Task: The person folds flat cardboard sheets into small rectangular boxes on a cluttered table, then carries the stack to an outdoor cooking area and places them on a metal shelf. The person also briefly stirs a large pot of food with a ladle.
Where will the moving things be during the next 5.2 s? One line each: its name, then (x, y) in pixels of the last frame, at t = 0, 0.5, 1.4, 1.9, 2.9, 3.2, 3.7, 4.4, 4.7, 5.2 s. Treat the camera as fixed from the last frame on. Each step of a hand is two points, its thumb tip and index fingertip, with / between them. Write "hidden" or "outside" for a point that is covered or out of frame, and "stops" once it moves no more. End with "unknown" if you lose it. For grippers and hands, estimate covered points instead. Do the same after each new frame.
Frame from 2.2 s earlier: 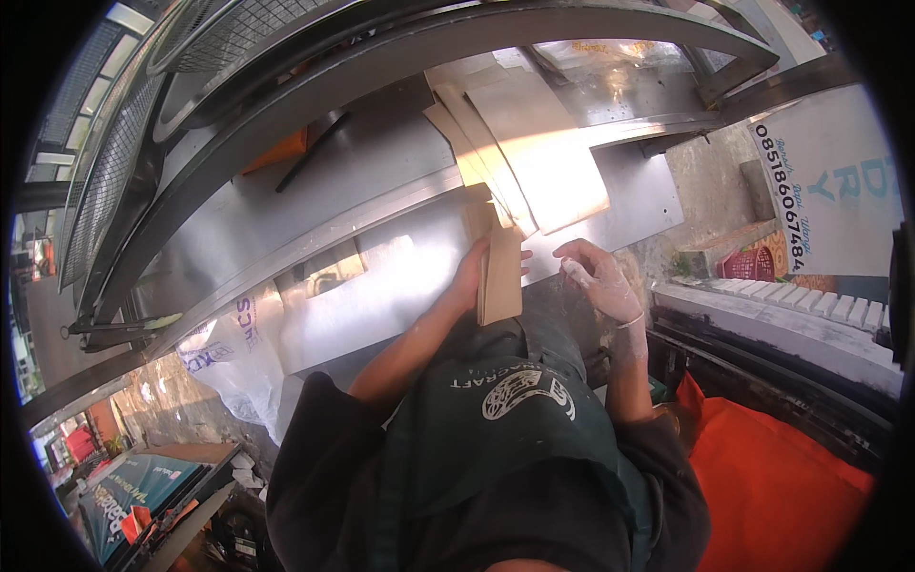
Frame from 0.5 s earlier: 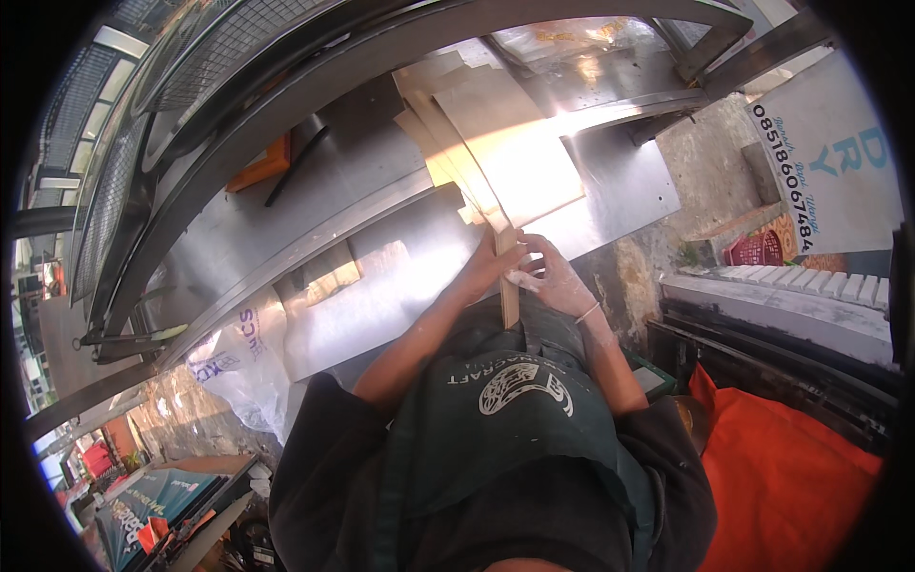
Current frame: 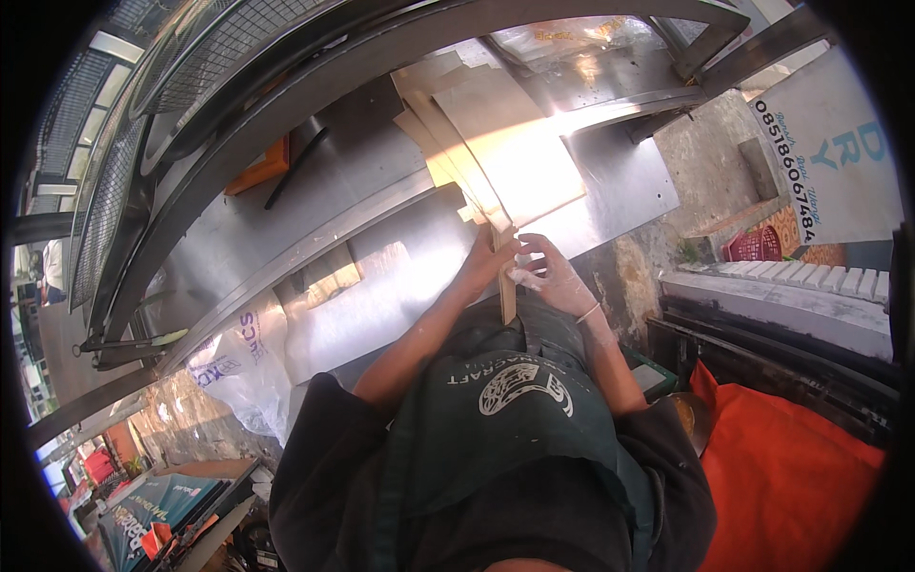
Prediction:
left hand: (517, 239)/(507, 227) (522, 244)/(508, 226) (499, 228)/(497, 214) (502, 229)/(524, 231) (480, 224)/(531, 233) (464, 221)/(515, 224) (474, 219)/(534, 232) (496, 231)/(510, 227) (498, 232)/(509, 226) (468, 228)/(504, 236)
right hand: (509, 274)/(521, 239) (506, 275)/(516, 239) (541, 255)/(532, 241) (527, 266)/(517, 249) (525, 266)/(519, 250) (532, 263)/(525, 247) (526, 267)/(519, 252) (515, 264)/(516, 249) (507, 265)/(512, 248) (551, 249)/(552, 245)

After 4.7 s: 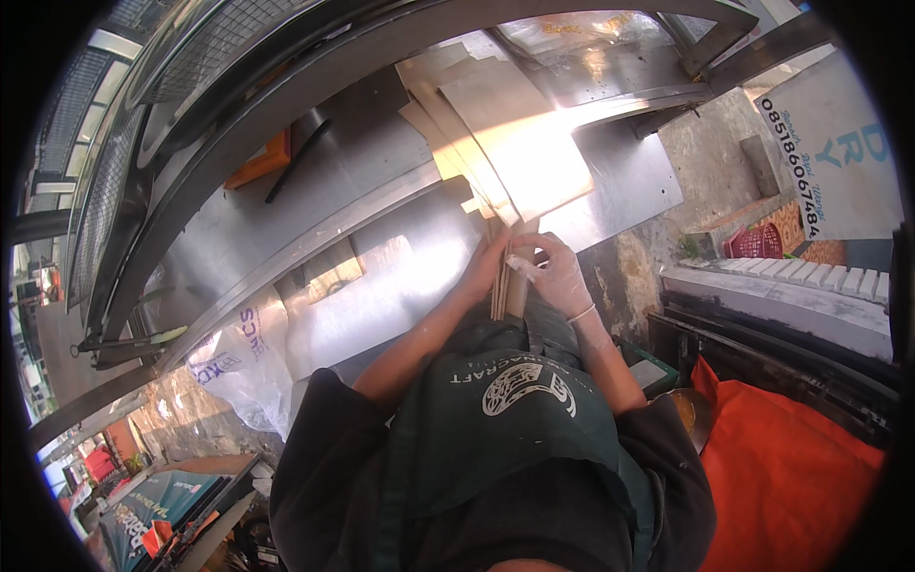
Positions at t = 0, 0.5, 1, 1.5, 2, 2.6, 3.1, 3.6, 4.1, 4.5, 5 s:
left hand: (502, 227)/(512, 222) (471, 223)/(507, 231) (482, 225)/(511, 230) (497, 231)/(517, 231) (507, 230)/(516, 225) (498, 228)/(519, 231) (479, 224)/(510, 226) (475, 221)/(509, 226) (510, 232)/(511, 228) (491, 228)/(514, 233) (481, 226)/(512, 234)
right hand: (512, 261)/(516, 243) (555, 245)/(556, 241) (547, 250)/(543, 246) (525, 256)/(528, 248) (510, 259)/(518, 244) (527, 255)/(531, 244) (532, 253)/(536, 242) (528, 257)/(533, 245) (513, 263)/(523, 246) (533, 260)/(538, 248) (570, 251)/(580, 230)

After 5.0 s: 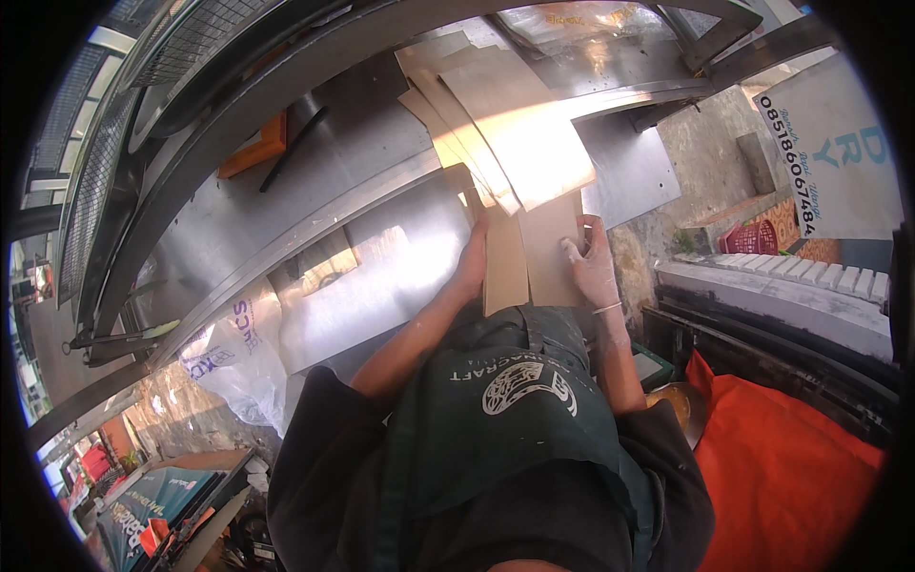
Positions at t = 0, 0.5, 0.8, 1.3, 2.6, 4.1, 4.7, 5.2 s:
bundle of folded brown sheets: (505, 260) (487, 250) (489, 246) (484, 258) (510, 265) (500, 252) (485, 246) (515, 260)
brown cardboard sheet: (552, 252) (678, 224) (528, 126) (511, 127) (511, 127) (511, 127) hidden hidden
brown cardboard sheet: hidden hidden hidden hidden (535, 272) (640, 92) (512, 129) (512, 129)
left hand: (477, 217)/(509, 226) (458, 209)/(507, 216) (460, 205)/(502, 208) (474, 222)/(497, 220) (527, 230)/(527, 212) (474, 202)/(515, 211) (455, 205)/(496, 207) (504, 210)/(531, 219)
right hand: (567, 242)/(577, 222) (687, 222)/(695, 180) (554, 111)/(558, 77) (542, 286)/(537, 271) (518, 259)/(524, 238) (654, 141)/(649, 87) (538, 266)/(537, 254) (525, 254)/(528, 248)

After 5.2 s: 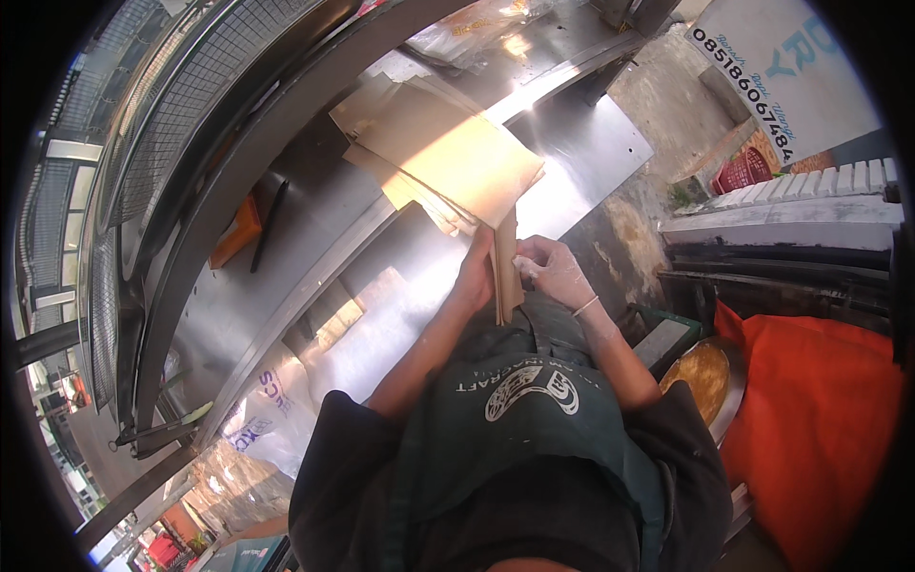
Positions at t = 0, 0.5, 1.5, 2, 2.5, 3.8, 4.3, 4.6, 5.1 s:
left hand: (481, 225)/(512, 225) (474, 223)/(511, 218) (471, 224)/(516, 223) (472, 228)/(516, 227) (484, 230)/(521, 229) (470, 226)/(506, 222) (497, 229)/(533, 226) stops
right hand: (513, 261)/(515, 254) (524, 259)/(519, 249) (498, 269)/(503, 258) (502, 275)/(505, 261) (520, 266)/(522, 251) (552, 250)/(555, 236) (519, 265)/(520, 251) (514, 268)/(512, 252) (505, 285)/(514, 262)

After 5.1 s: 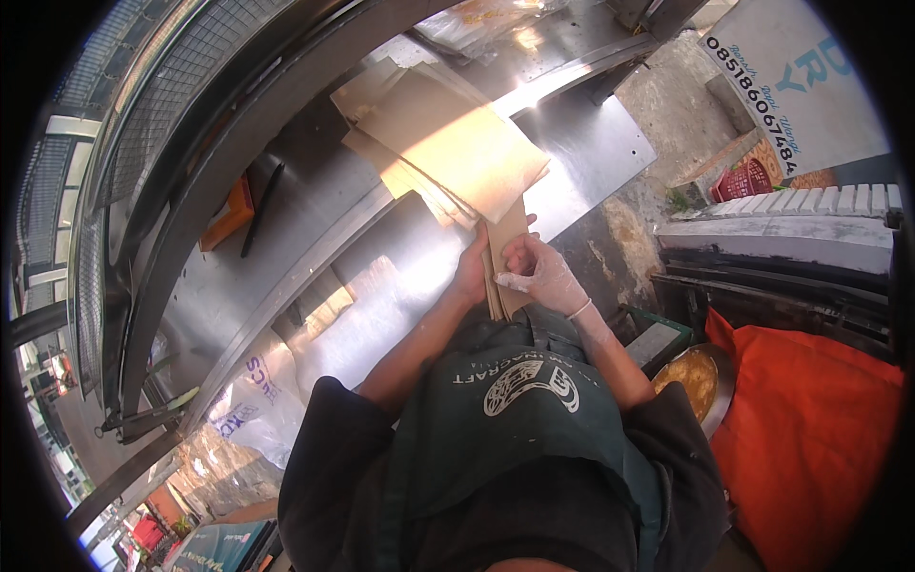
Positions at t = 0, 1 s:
right hand: (500, 281)/(510, 258) (524, 301)/(522, 284)

